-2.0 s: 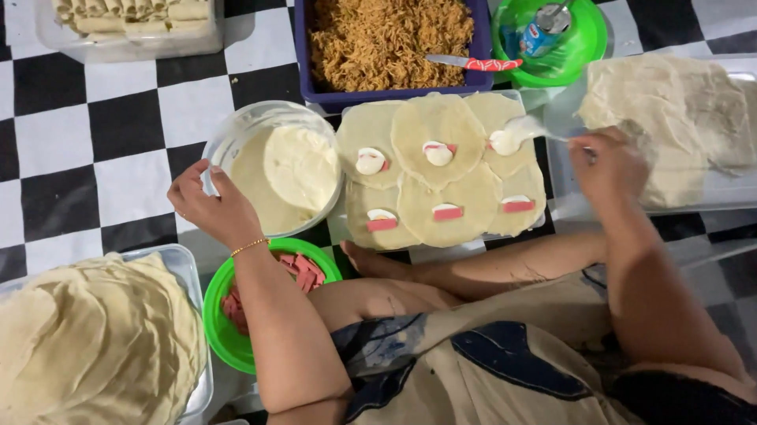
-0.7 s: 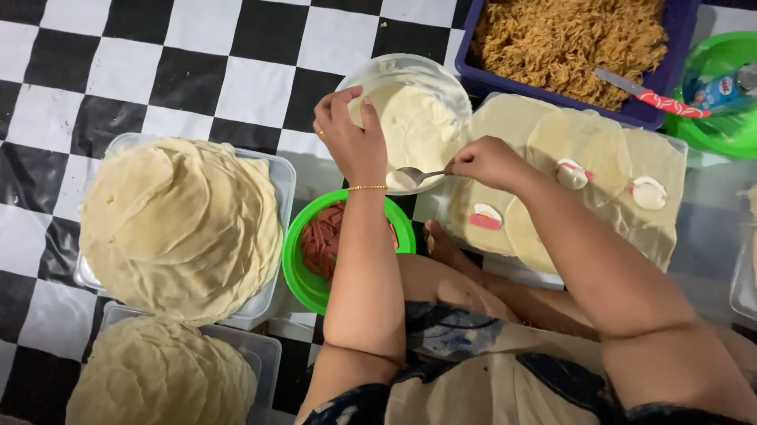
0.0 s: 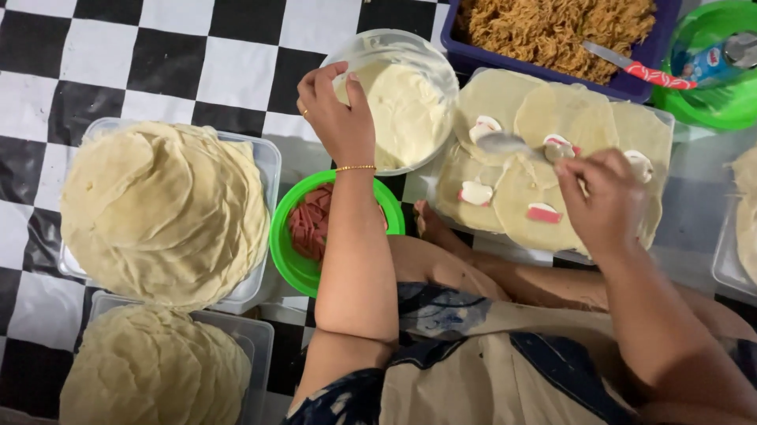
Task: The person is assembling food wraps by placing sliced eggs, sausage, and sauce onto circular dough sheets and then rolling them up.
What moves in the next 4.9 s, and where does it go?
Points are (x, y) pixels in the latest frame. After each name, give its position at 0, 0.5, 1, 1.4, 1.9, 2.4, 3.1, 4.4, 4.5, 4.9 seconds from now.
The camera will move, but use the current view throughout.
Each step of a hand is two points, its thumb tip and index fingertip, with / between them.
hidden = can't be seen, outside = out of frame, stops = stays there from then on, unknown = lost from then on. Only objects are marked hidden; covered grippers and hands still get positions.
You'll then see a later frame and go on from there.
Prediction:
metal spoon: (528, 150) (414, 138) (413, 153) (540, 180) (610, 154) (424, 136) (420, 154) (717, 223) (694, 195) (622, 152)
left hand: (348, 80)/(346, 68) (347, 81)/(346, 68) (350, 78)/(348, 65) (347, 77)/(342, 66) (346, 74)/(344, 66) (351, 77)/(344, 69) (355, 79)/(346, 69) (365, 81)/(367, 74) (370, 84)/(370, 73) (368, 85)/(363, 80)
right hand: (560, 164)/(562, 159) (425, 115)/(428, 116) (427, 151)/(428, 155) (569, 185)/(566, 186) (643, 170)/(646, 167) (430, 116)/(435, 111) (446, 154)/(442, 151) (751, 243)/(747, 245) (729, 218)/(726, 215) (644, 175)/(647, 169)

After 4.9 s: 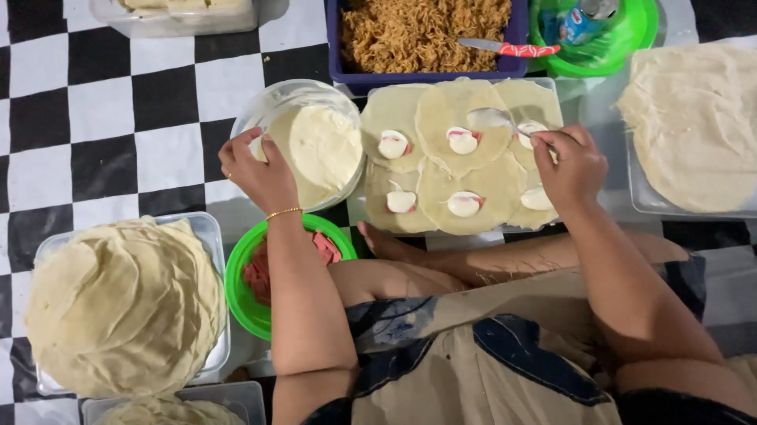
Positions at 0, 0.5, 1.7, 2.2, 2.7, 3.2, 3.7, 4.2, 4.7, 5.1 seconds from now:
metal spoon: (515, 126) (495, 132) (342, 167) stops
dough wrap with filling: (462, 128) (462, 128) (464, 125) (463, 121) (451, 121) (474, 130) (475, 120) (469, 119) (470, 114) (469, 107)
left hand: (265, 140)/(259, 137) (265, 138)/(260, 137) (438, 163)/(433, 158) (448, 147)/(441, 130) (425, 139)/(430, 138) (438, 143)/(444, 142) (460, 154)/(462, 125) (454, 151)/(457, 132) (457, 121)/(447, 117) (448, 113)/(448, 107)
right hand: (538, 141)/(537, 136) (516, 139)/(519, 140) (482, 171)/(482, 163) (480, 123)/(484, 119) (460, 147)/(454, 133) (519, 145)/(519, 140) (494, 134)/(493, 132) (475, 152)/(476, 129) (479, 123)/(482, 117) (486, 112)/(486, 102)

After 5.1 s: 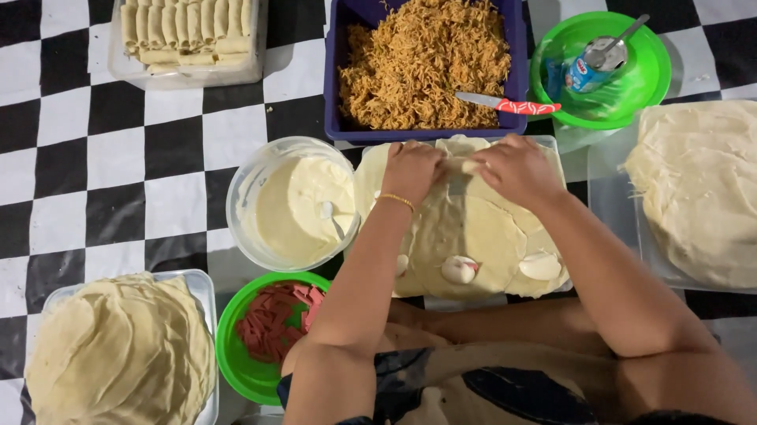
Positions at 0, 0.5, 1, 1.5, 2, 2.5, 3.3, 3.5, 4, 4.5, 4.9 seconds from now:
dough wrap with filling: (461, 163) (465, 152) (473, 127) (529, 180) (603, 308) outside outside outside hidden hidden hidden
dough wrap with filling: (461, 251) (461, 251) (461, 251) (461, 251) (461, 251) (461, 251) (461, 251) (461, 251) (465, 247) (460, 244) (445, 245)
left hand: (441, 167)/(442, 160) (452, 152)/(450, 142) (455, 132)/(464, 116) (525, 188)/(531, 156) (505, 243)/(596, 233) outside/(689, 368) (406, 242)/(406, 232) (377, 236)/(378, 221) (433, 288)/(436, 272) (434, 251)/(425, 253) (434, 263)/(422, 258)
right hand: (478, 169)/(478, 159) (475, 166)/(473, 142) (483, 139)/(477, 116) (507, 253)/(535, 155) (560, 362)/(589, 264) outside outside outside (482, 299)/(481, 286) (481, 247)/(476, 243) (459, 275)/(452, 257)

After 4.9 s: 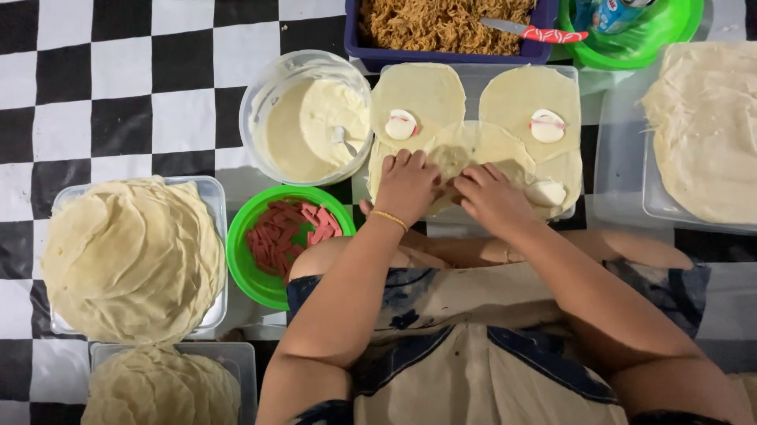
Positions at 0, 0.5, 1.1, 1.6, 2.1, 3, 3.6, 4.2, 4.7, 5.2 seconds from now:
dough wrap with filling: (455, 169) (480, 178) (474, 169) (476, 162) (469, 159) (474, 160) (474, 153) (474, 140) (478, 128) (490, 112)
left hand: (442, 188)/(431, 183) (448, 189)/(450, 186) (455, 190)/(458, 173) (460, 201)/(459, 180) (459, 203)/(472, 177) (460, 194)/(460, 169) (457, 175)/(451, 157) (460, 144)/(462, 141) (460, 124)/(453, 120) (478, 129)/(485, 102)
right hand: (464, 203)/(459, 186) (521, 202)/(525, 198) (484, 191)/(482, 187) (487, 181)/(483, 166) (484, 148)/(487, 143) (476, 191)/(479, 179) (484, 179)/(482, 167) (489, 155)/(487, 145) (499, 128)/(499, 122) (497, 124)/(498, 100)

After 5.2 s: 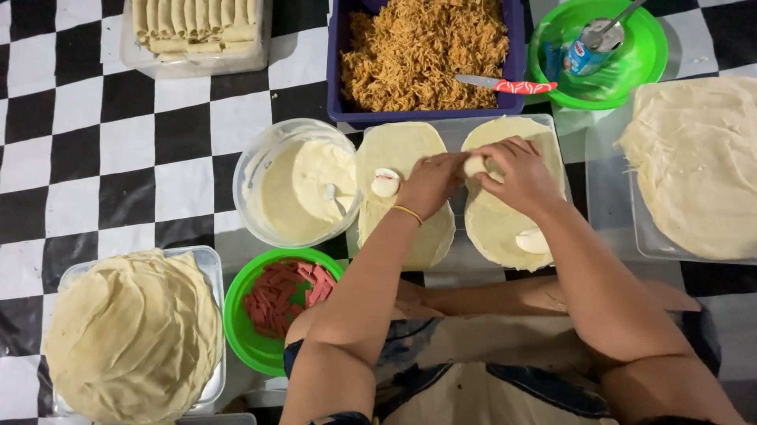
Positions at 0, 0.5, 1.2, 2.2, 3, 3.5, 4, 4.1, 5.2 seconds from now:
dough wrap with filling: (472, 166) (458, 165) (487, 168) outside hidden hidden hidden hidden hidden
left hand: (463, 181)/(468, 155) (449, 159)/(470, 144) (435, 171)/(475, 149) (428, 257)/(433, 241) (373, 177)/(367, 168) (372, 191)/(369, 188) (372, 166)/(367, 166) (372, 163)/(367, 161) (383, 168)/(385, 167)
right hand: (480, 176)/(478, 154) (482, 206)/(459, 142) (489, 188)/(496, 140) outside unknown

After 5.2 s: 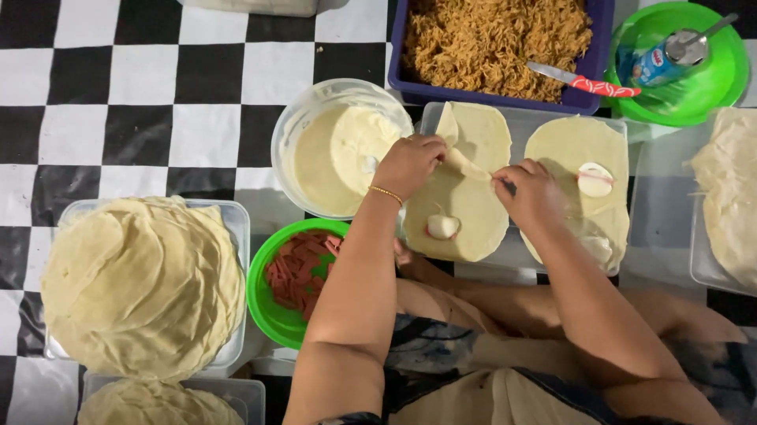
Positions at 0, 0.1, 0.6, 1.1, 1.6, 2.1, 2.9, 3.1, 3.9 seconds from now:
dough wrap with filling: (471, 149) (471, 148) (462, 136) (467, 131) (469, 118) (473, 164) (473, 163) (474, 164) (474, 150)
left hand: (438, 157)/(440, 156) (439, 157)/(443, 147) (438, 163)/(443, 145) (446, 133)/(440, 128) (450, 132)/(453, 117) (451, 179)/(451, 163) (468, 170)/(464, 143) (458, 169)/(461, 149) (459, 142)/(458, 139)
right hand: (496, 182)/(500, 176) (492, 172)/(497, 169) (460, 162)/(461, 146) (468, 148)/(471, 136) (480, 140)/(473, 121) (483, 183)/(478, 170) (506, 103)/(487, 110) (505, 116)/(492, 117) (492, 154)/(478, 143)

